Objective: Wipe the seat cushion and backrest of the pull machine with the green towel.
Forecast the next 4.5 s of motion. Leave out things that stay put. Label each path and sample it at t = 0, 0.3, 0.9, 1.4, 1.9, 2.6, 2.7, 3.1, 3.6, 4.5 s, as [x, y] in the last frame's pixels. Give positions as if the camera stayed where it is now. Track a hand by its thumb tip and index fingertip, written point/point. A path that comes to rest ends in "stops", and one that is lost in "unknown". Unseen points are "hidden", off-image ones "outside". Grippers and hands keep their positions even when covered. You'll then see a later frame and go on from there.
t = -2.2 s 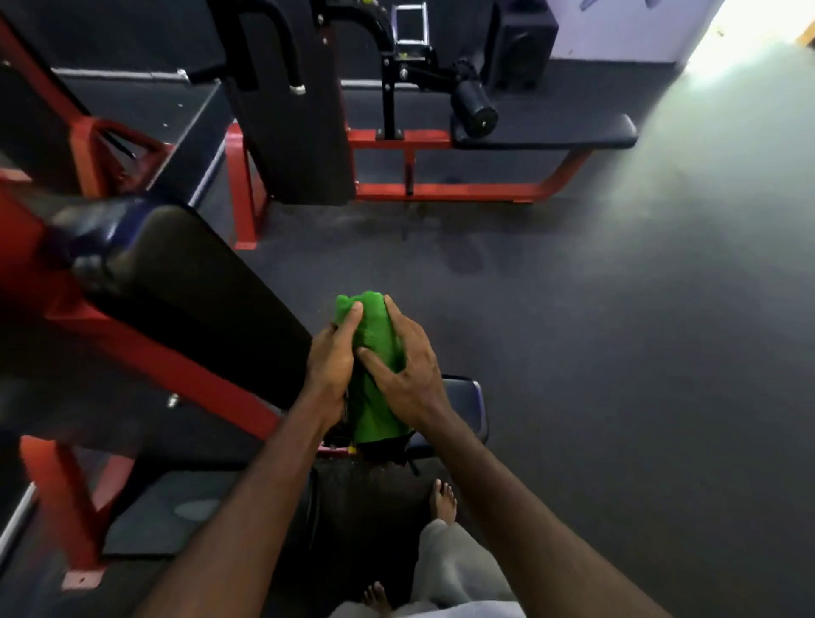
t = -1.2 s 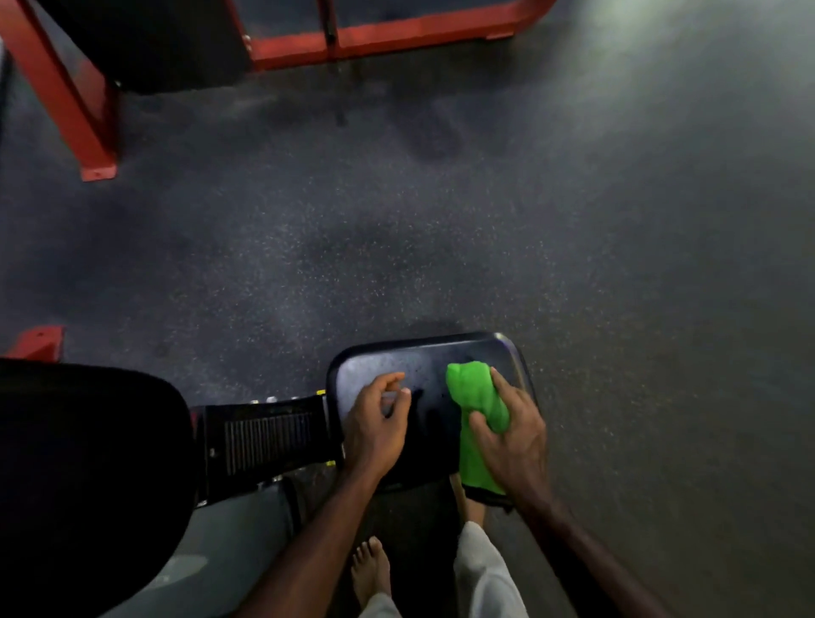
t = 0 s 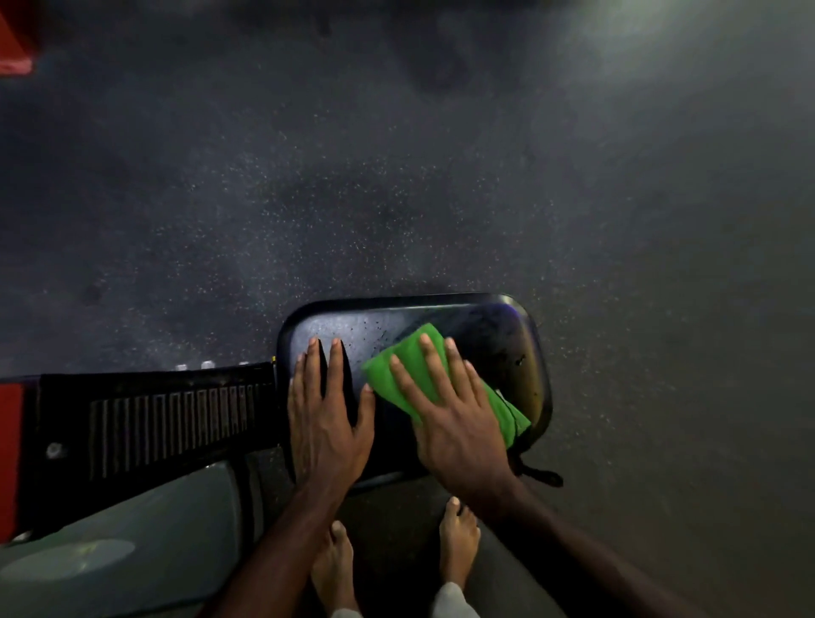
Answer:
green towel: [444, 391] [454, 356] [513, 359] [519, 327] [496, 341] [447, 304] [412, 354] [381, 364] [372, 357] [397, 373]
left hand: [364, 386]/[332, 344] [365, 384]/[333, 344] [412, 373]/[390, 327] [433, 366]/[410, 323] [421, 368]/[401, 327] [350, 367]/[321, 334] [347, 375]/[320, 343] [321, 391]/[298, 357] [287, 397]/[268, 369] [288, 433]/[267, 402]
right hand: [417, 415]/[401, 358] [424, 364]/[423, 307] [491, 348]/[514, 300] [493, 311]/[513, 273] [469, 354]/[465, 303] [410, 315]/[409, 271] [392, 387]/[368, 338] [367, 399]/[333, 352] [370, 386]/[338, 336] [381, 396]/[366, 339]

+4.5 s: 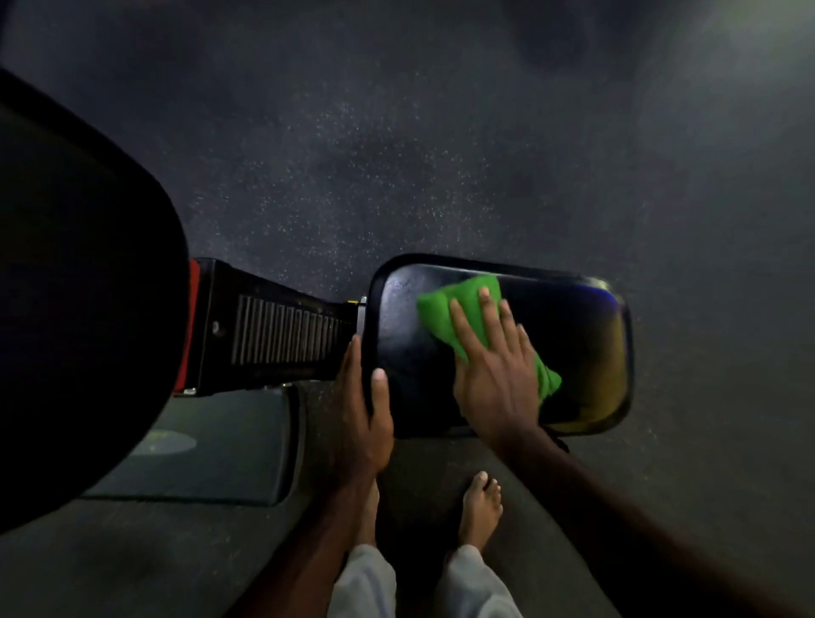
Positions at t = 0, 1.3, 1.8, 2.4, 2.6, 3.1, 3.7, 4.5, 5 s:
green towel: [484, 340] [450, 355] [423, 333] [439, 327] [424, 284] [417, 322] [523, 290] [588, 328] [621, 318]
left hand: [376, 372]/[357, 342] [358, 364]/[362, 339] [371, 359]/[361, 335] [362, 351]/[339, 327] [373, 350]/[355, 325] [396, 359]/[366, 339] [403, 350]/[369, 319] [469, 335]/[451, 297] [509, 339]/[493, 299]
right hand: [462, 359]/[461, 302] [419, 363]/[425, 310] [402, 352]/[383, 302] [431, 343]/[406, 297] [395, 304]/[387, 256] [407, 358]/[379, 315] [500, 286]/[511, 253] [571, 331]/[584, 285] [606, 300]/[632, 274]

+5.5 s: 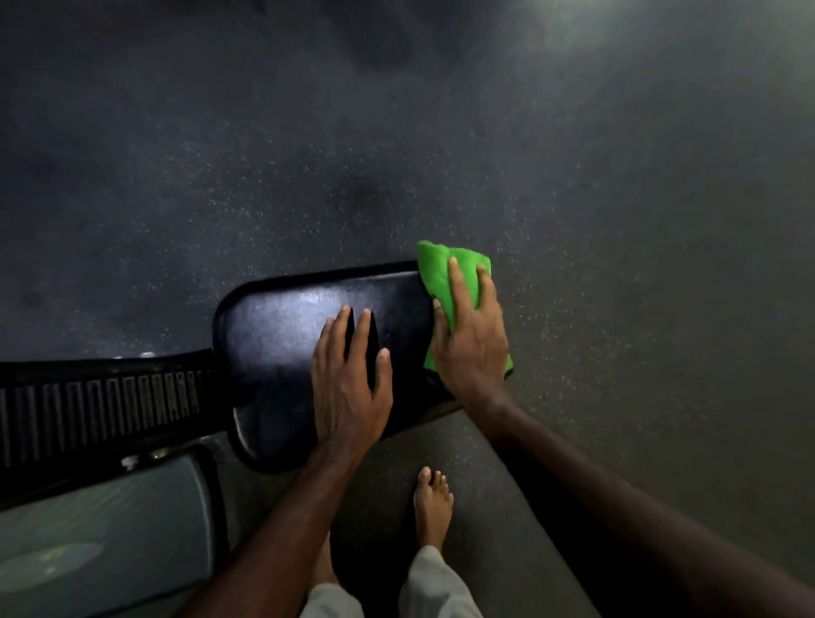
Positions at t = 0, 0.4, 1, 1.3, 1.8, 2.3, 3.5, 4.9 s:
green towel: [462, 308] [465, 355] [352, 411] [315, 429] [308, 361] [277, 444] [235, 364] [441, 346]
left hand: [380, 353]/[361, 316] [360, 361]/[339, 323] [258, 415]/[215, 392] [221, 436]/[213, 405] [223, 456]/[222, 431] [177, 452]/[188, 425] [204, 424]/[193, 404] [338, 403]/[315, 365]
right hand: [441, 303]/[461, 265] [448, 365]/[494, 324] [361, 440]/[323, 396] [323, 464]/[277, 422] [307, 380]/[287, 329] [282, 484]/[228, 469] [241, 401]/[196, 368] [440, 389]/[440, 327]

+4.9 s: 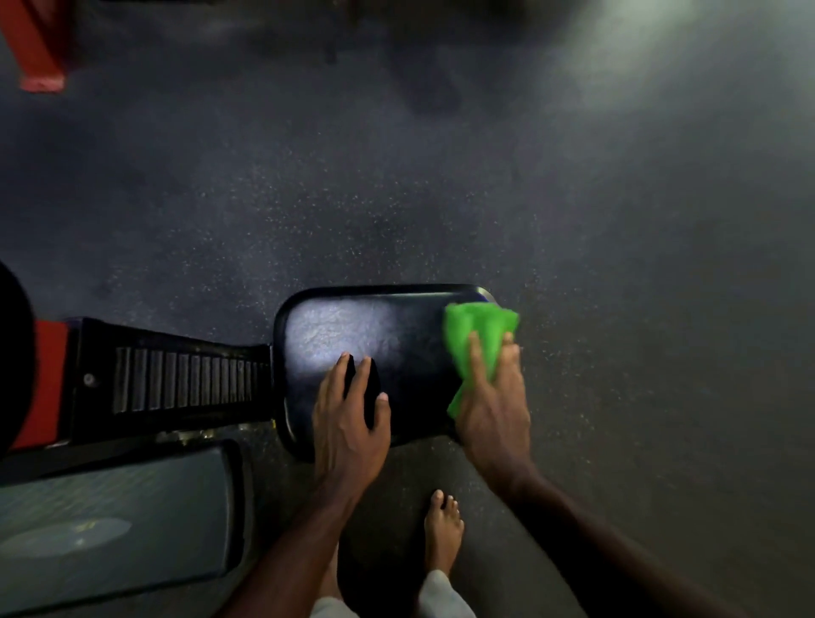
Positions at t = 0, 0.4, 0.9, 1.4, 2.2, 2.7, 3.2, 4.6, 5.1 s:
green towel: [479, 356] [441, 401] [405, 405] [382, 362] [318, 304] [334, 322] [409, 318] [667, 534] hidden
left hand: [382, 396]/[365, 361] [395, 412]/[380, 372] [365, 410]/[351, 370] [302, 406]/[293, 378] [293, 401]/[274, 376] [327, 377]/[305, 347] [374, 384]/[355, 347] [627, 449]/[671, 459] unknown
right hand: [474, 395]/[480, 338] [450, 451]/[433, 390] [395, 449]/[387, 395] [388, 393]/[382, 343] [333, 329]/[317, 293] [356, 342]/[326, 308] [419, 348]/[407, 305] [749, 448]/[689, 364] unknown

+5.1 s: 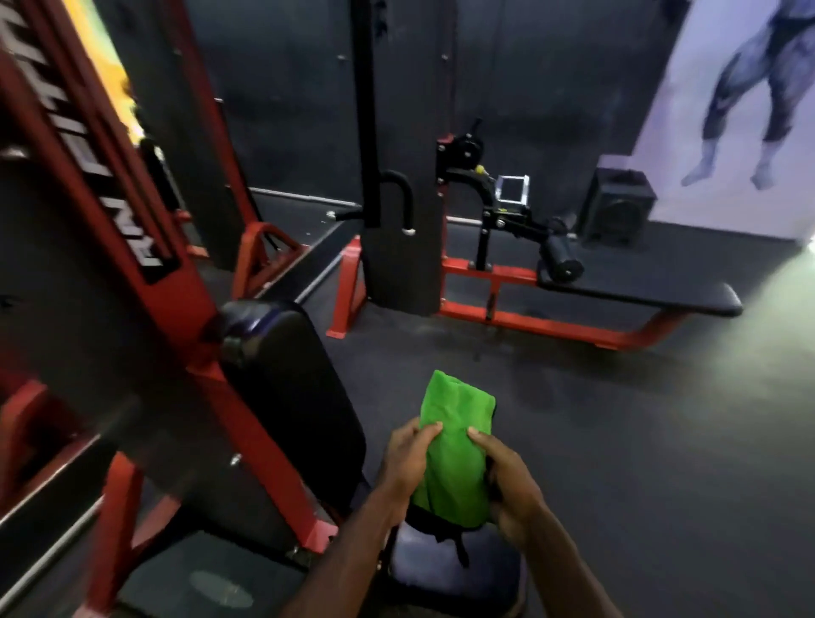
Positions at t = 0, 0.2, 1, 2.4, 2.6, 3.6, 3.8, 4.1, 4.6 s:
green towel: [455, 452] [405, 410] [297, 333] [265, 330] [246, 333] [236, 334] [245, 333] [235, 340] [229, 338]
left hand: [436, 431]/[445, 434] [384, 389]/[390, 392] [279, 280]/[264, 300] [246, 289]/[259, 293] [244, 292]/[260, 290] [225, 288]/[242, 282] [227, 293]/[244, 287] [232, 294]/[248, 291] [227, 296]/[241, 291]
right hand: [463, 437]/[451, 439] [419, 405]/[416, 397] [317, 306]/[314, 307] [259, 293]/[262, 281] [242, 300]/[238, 278] [201, 341]/[203, 313] [223, 301]/[230, 286] [207, 342]/[210, 307] [201, 349]/[193, 317]

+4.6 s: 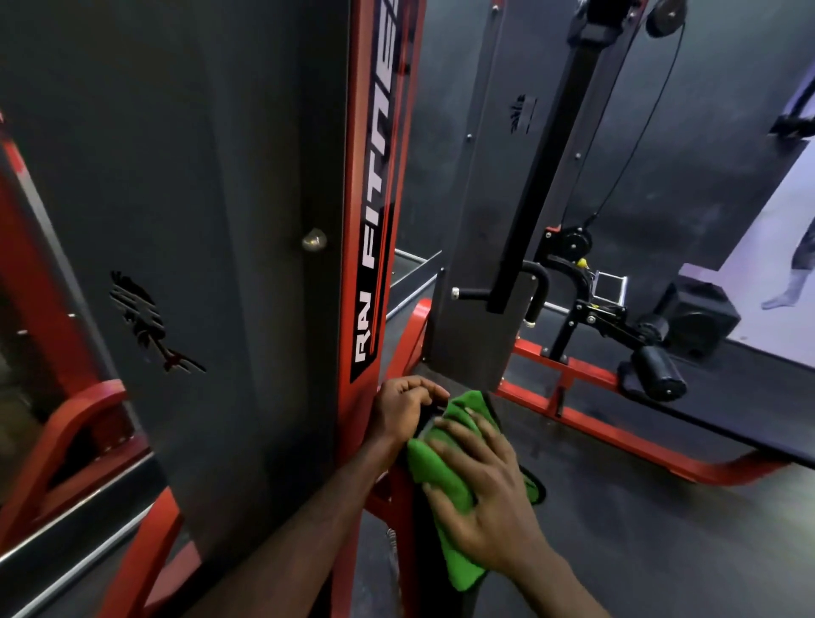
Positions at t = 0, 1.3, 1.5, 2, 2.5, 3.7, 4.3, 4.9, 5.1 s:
green towel: [463, 482] [482, 469] [486, 485] [481, 520] [482, 535] [485, 550] [489, 522] [492, 545] [500, 526]
left hand: [428, 403]/[448, 403] [465, 400]/[462, 409] [462, 403]/[461, 414] [466, 406]/[465, 417] [467, 401]/[467, 415] [504, 439]/[484, 438] [504, 458]/[508, 451] [524, 475]/[523, 453] [523, 488]/[518, 459]
right hand: [427, 485]/[419, 439] [496, 436]/[483, 432] [501, 448]/[485, 447] [493, 483]/[502, 464] [492, 489]/[500, 470] [491, 506]/[506, 491] [493, 488]/[499, 476] [496, 507]/[484, 510] [489, 498]/[489, 483]

